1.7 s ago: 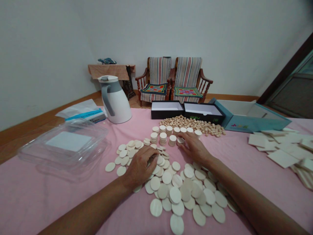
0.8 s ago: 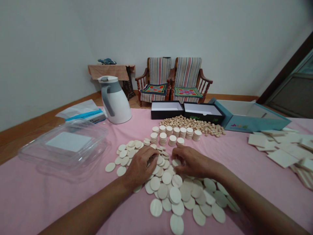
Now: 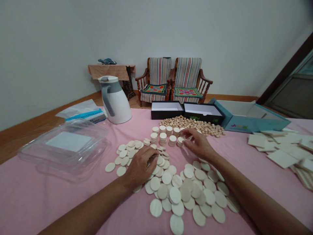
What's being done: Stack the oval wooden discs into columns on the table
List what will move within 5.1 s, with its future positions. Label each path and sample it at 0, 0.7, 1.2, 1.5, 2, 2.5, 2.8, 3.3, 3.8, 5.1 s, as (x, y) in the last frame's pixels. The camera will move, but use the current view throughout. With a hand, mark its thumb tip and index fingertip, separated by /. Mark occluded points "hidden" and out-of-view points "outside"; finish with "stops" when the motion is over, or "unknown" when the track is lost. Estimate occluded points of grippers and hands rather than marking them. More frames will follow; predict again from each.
oval wooden disc: hidden hidden (172, 161) (178, 144) (189, 148) (192, 147) (183, 138) stops
right hand: (185, 141)/(181, 134) (175, 162)/(168, 160) (180, 165)/(173, 161) (183, 150)/(179, 146) (194, 151)/(195, 148) (194, 149)/(193, 145) (187, 142)/(184, 137) (180, 144)/(180, 137) (180, 142)/(179, 138) (181, 158)/(180, 154)

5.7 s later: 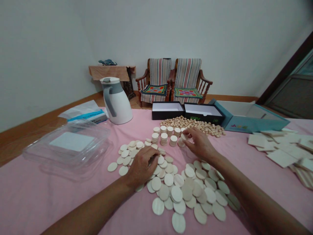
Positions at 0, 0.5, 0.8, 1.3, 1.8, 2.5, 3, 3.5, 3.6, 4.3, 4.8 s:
oval wooden disc: hidden hidden (168, 159) (169, 160) (196, 140) (187, 146) (190, 145) (192, 145) (192, 145) hidden hidden
oval wooden disc: hidden hidden hidden hidden (188, 170) (188, 170) (188, 170) (188, 170) (190, 160) (190, 143) (190, 144)
right hand: (185, 140)/(183, 136) (182, 142)/(181, 144) (175, 161)/(166, 158) (176, 161)/(166, 162) (199, 143)/(195, 145) (189, 149)/(188, 146) (199, 152)/(191, 150) (197, 176)/(186, 170) (195, 165)/(189, 160) (189, 145)/(192, 142) (191, 147)/(187, 141)

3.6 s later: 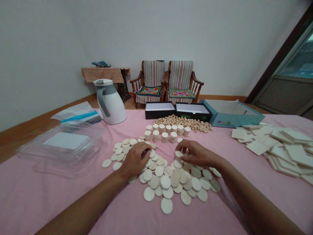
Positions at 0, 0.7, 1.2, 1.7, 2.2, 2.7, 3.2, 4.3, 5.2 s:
oval wooden disc: (179, 154) (180, 139) (180, 140) (180, 140) (180, 140) (180, 140) hidden hidden hidden
oval wooden disc: hidden hidden hidden (190, 152) (185, 142) (188, 145) (180, 139) stops
right hand: (183, 158)/(178, 154) (179, 141)/(182, 138) (181, 142)/(178, 137) (191, 153)/(191, 148) (189, 146)/(185, 142) (189, 148)/(189, 145) (184, 142)/(179, 136) (185, 142)/(182, 137) (186, 162)/(181, 160)

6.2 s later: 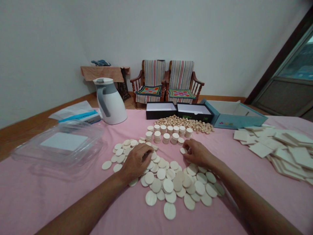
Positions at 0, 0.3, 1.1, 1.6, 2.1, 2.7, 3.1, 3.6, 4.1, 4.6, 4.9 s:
oval wooden disc: (183, 151) (183, 139) (181, 138) hidden hidden hidden hidden hidden hidden hidden hidden
oval wooden disc: (174, 165) (174, 165) (174, 165) (182, 142) (181, 137) (181, 137) (181, 137) hidden hidden hidden hidden
oval wooden disc: hidden hidden hidden (190, 159) (190, 159) (189, 158) (184, 154) (184, 137) stops
oval wooden disc: hidden hidden hidden hidden hidden hidden hidden (196, 159) (196, 159) (194, 157) (188, 154)
right hand: (186, 153)/(185, 149) (184, 142)/(186, 140) (183, 167)/(168, 165) (184, 147)/(182, 144) (182, 140)/(183, 137) (193, 162)/(189, 158) (188, 158)/(183, 153) (186, 140)/(185, 137) (188, 137)/(186, 138) (193, 160)/(195, 157) (191, 158)/(187, 152)

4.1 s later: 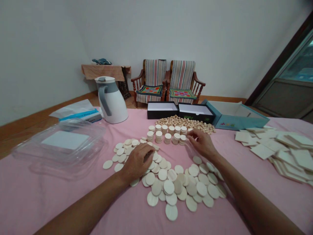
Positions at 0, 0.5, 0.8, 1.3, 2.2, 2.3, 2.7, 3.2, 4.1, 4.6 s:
oval wooden disc: (197, 159) (196, 158) (190, 154) (186, 137) (184, 137) (184, 137) (184, 137) (184, 137) hidden hidden
oval wooden disc: (179, 169) (179, 169) (179, 169) (179, 169) (179, 169) (179, 169) (180, 167) (179, 159) (185, 135) (184, 136)
right hand: (189, 138)/(188, 138) (195, 161)/(196, 157) (192, 159)/(189, 152) (187, 140)/(186, 137) (190, 170)/(172, 171) (189, 170)/(174, 170) (189, 167)/(179, 163) (185, 164)/(177, 158) (187, 138)/(186, 134) (186, 138)/(185, 133)

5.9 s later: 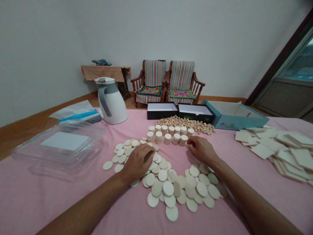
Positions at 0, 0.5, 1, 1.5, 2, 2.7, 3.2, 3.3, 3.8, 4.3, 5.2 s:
oval wooden disc: hidden hidden hidden hidden hidden hidden hidden hidden (183, 150) (194, 148) (190, 143)
pile of oval wooden discs: (176, 185) (176, 185) (176, 185) (176, 185) (186, 186) (177, 173) (173, 165) (174, 165) (177, 166) stops
left hand: (152, 155)/(156, 154) (152, 155)/(156, 154) (152, 155)/(156, 154) (154, 155)/(157, 155) outside/(192, 196) (177, 182)/(181, 170) (166, 168)/(170, 161) stops
right hand: (191, 145)/(189, 145) (191, 146)/(187, 145) (193, 145)/(190, 145) (207, 169)/(200, 159) (209, 215)/(198, 170) (181, 180)/(174, 160) (183, 164)/(178, 152) (183, 165)/(176, 153) (184, 153)/(180, 153) (197, 148)/(193, 144) (191, 160)/(186, 156)

